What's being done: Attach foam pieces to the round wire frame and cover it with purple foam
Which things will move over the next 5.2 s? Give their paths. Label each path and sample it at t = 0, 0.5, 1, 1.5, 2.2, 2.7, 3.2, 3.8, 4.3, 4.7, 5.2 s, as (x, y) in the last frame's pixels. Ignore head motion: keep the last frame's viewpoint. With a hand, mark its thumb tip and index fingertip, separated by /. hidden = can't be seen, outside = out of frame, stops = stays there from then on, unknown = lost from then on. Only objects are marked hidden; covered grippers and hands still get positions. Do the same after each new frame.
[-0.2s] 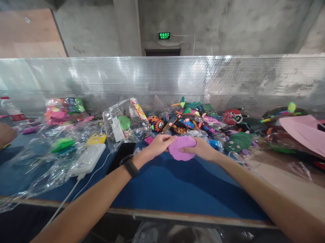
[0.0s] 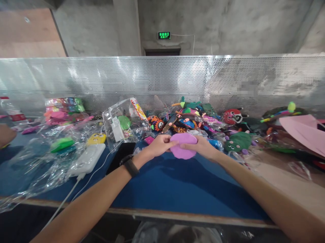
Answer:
left hand: (180, 143)/(177, 144) (180, 144)/(177, 146) (176, 135)/(175, 138) (175, 136)/(177, 139) (180, 144)/(178, 143) (177, 136)/(178, 136) (178, 138)/(180, 138) (179, 139)/(178, 142) (178, 138)/(178, 142) (178, 138)/(178, 140) (177, 136)/(177, 139)
right hand: (182, 146)/(179, 139) (183, 145)/(180, 141) (184, 139)/(182, 142) (183, 141)/(180, 143) (186, 136)/(183, 137) (184, 138)/(180, 136) (184, 139)/(181, 140) (183, 139)/(179, 140) (183, 140)/(189, 148) (184, 139)/(183, 142) (184, 139)/(182, 142)

